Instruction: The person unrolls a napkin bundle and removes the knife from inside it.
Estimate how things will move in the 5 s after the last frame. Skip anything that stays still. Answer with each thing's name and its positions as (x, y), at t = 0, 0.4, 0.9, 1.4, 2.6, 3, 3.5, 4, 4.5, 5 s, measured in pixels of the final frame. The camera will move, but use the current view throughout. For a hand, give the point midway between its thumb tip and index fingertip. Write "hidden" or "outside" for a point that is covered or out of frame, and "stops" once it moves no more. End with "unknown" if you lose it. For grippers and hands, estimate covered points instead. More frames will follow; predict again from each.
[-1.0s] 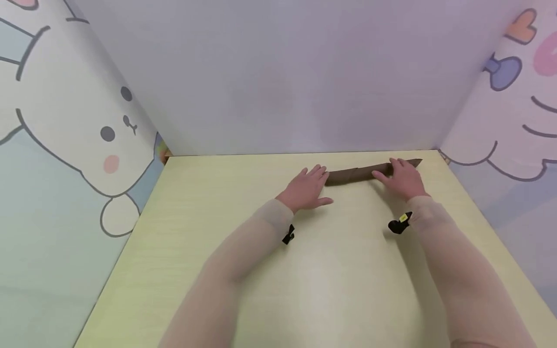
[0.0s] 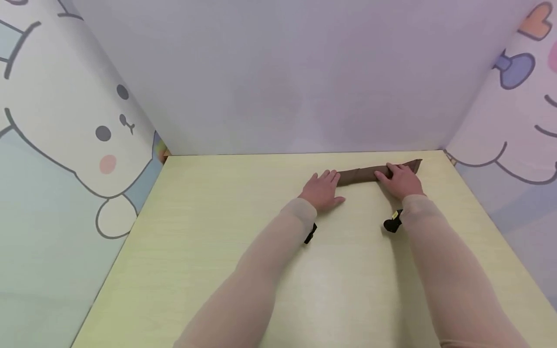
rolled brown napkin bundle: (368, 174) (369, 174) (368, 175) (366, 176) (356, 180) (349, 183) (340, 186) (337, 190) (335, 193) (333, 195)
right hand: (386, 168) (386, 168) (385, 168) (383, 170) (373, 173) (365, 174) (356, 177) (350, 181) (348, 183) unknown

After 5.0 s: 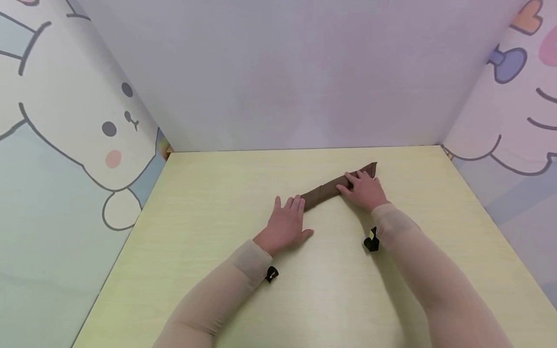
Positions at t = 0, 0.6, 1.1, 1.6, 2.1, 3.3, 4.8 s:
rolled brown napkin bundle: (331, 189) (329, 191) (331, 191) (330, 192) (330, 191) (324, 193) (314, 193)

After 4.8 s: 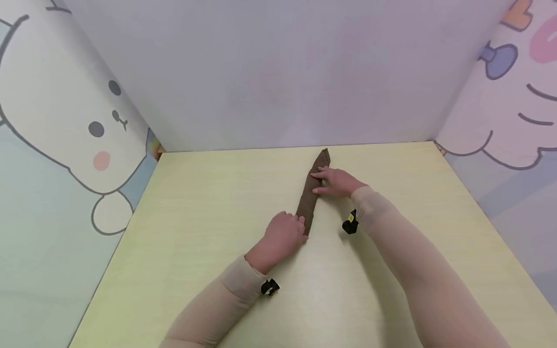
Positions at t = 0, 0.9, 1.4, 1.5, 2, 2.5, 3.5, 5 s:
rolled brown napkin bundle: (311, 191) (308, 195) (308, 195) (308, 195) (306, 194) (303, 194) (297, 196) (296, 197)
left hand: (304, 233) (299, 223) (305, 200) (305, 203) (305, 210) unknown

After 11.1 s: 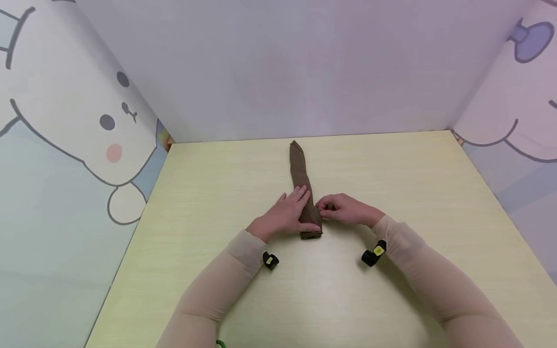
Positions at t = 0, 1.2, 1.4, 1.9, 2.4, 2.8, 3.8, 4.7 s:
right hand: (321, 215) (332, 222) (334, 224) (342, 231) (337, 228) (330, 227) (315, 227) (307, 214)

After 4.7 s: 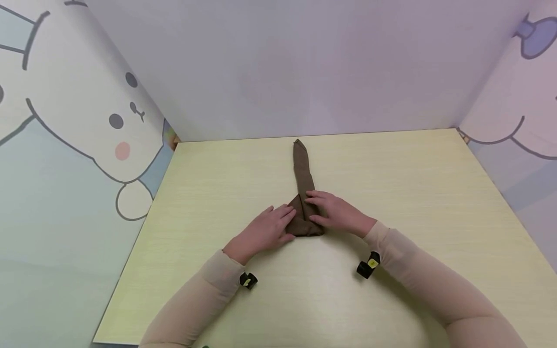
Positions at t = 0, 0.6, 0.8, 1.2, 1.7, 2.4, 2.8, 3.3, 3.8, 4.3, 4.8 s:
rolled brown napkin bundle: (305, 195) (304, 197) (303, 199) (303, 199) (304, 199) (302, 199) (301, 199) (294, 201) (282, 203) stops
left hand: (295, 227) (283, 230) (278, 230) (270, 232) (269, 232) (292, 217) unknown
right hand: (310, 211) (309, 211) (309, 211) (310, 211) (310, 212) (302, 214) (299, 215) (289, 218) (276, 221) stops

